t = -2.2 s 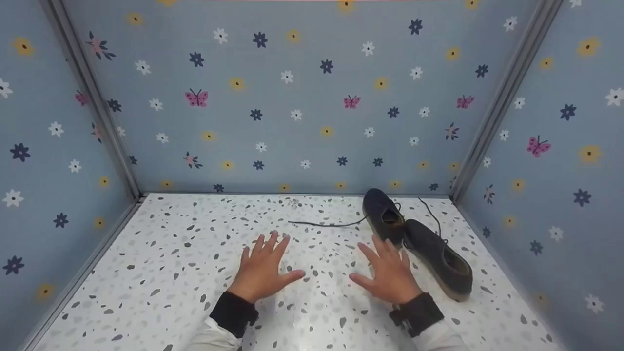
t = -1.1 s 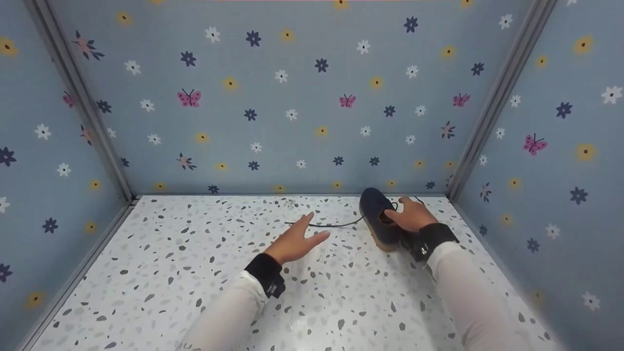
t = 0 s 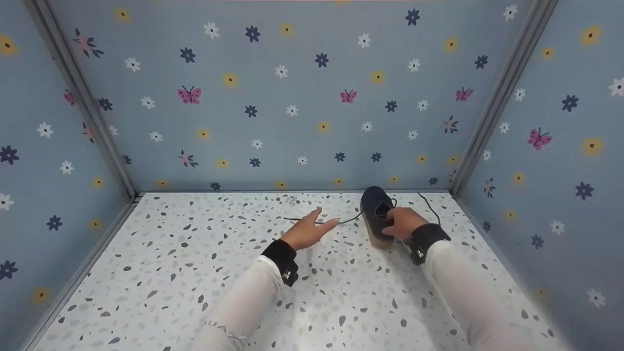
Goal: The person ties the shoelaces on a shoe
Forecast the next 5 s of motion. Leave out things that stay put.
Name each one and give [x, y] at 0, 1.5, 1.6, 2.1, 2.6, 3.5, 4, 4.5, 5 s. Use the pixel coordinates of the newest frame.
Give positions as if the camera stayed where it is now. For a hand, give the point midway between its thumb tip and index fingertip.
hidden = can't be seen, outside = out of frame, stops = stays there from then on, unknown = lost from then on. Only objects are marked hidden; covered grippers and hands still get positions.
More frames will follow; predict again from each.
dark navy lace-up shoe: [378, 216] [319, 239] [318, 241] [305, 252] [304, 253] [304, 253] [305, 253] [306, 253] [310, 259]
left hand: [322, 209] [306, 229] [304, 231] [290, 250] [285, 254] [288, 253] [288, 253] [289, 255] [291, 259]
right hand: [378, 224] [323, 251] [321, 253] [305, 270] [312, 256] [348, 226] [347, 240] [351, 242] [354, 229]

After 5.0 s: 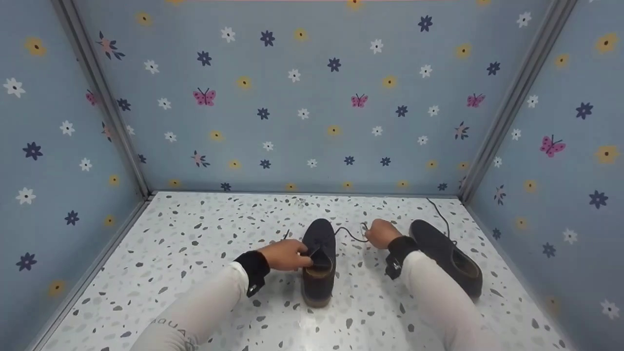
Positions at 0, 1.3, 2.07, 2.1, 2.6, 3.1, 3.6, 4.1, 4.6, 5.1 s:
left hand: [300, 260] [283, 254] [277, 275] [277, 275] [270, 283] [271, 257] [279, 233] [290, 222] [310, 208] [323, 216]
right hand: [363, 232] [360, 210] [361, 208] [361, 208] [360, 210] [364, 211] [358, 214] stops

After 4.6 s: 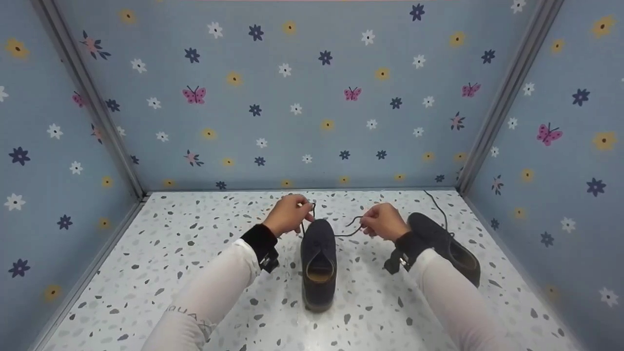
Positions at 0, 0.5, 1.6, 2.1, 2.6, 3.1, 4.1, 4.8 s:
left hand: [305, 205] [317, 212] [317, 219] [318, 227] [316, 236] [315, 235] [315, 234] [314, 229]
right hand: [355, 217] [357, 213] [347, 184] [335, 172] [328, 177] [338, 208] [331, 235] [354, 225]

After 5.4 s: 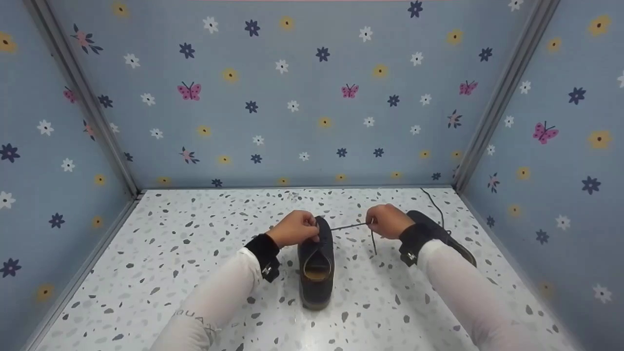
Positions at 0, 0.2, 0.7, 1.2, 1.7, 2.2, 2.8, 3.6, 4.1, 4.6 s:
right hand: [361, 222] [361, 222] [363, 217] [357, 215] [341, 224] [331, 233] [325, 234] [320, 244] [317, 243] [334, 241]

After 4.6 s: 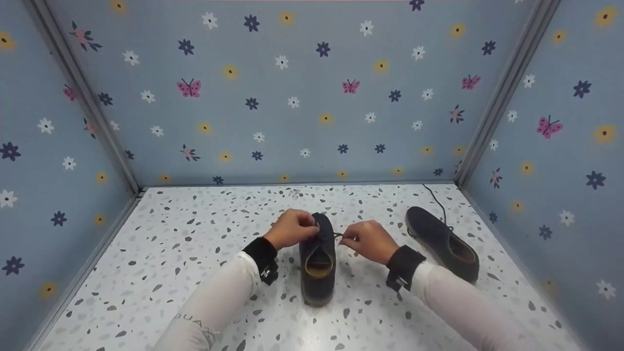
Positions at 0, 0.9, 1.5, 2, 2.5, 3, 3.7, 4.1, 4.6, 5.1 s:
left hand: [310, 225] [313, 227] [312, 227] [312, 227] [312, 227] [312, 227] [311, 227] [312, 225] [310, 223] [305, 214]
right hand: [335, 238] [347, 227] [334, 223] [325, 227] [329, 227] [348, 205] [344, 192] [348, 186] [337, 200] [337, 202]

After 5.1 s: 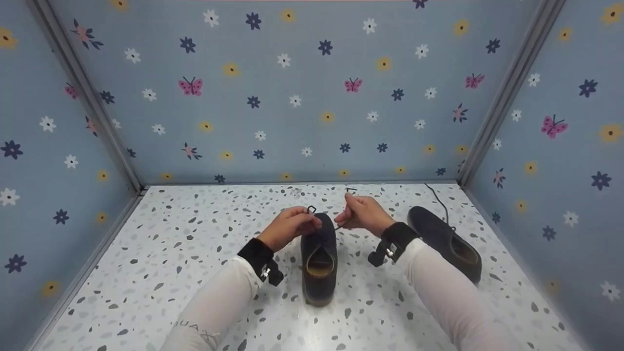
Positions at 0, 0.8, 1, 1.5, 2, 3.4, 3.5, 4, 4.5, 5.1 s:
left hand: [307, 213] [303, 203] [303, 205] [295, 208] [291, 211] [288, 222] [288, 222] [288, 221] [289, 222] [291, 229]
right hand: [339, 201] [331, 201] [338, 198] [336, 199] [346, 200] [358, 206] [359, 206] [356, 206] [356, 209] [355, 220]

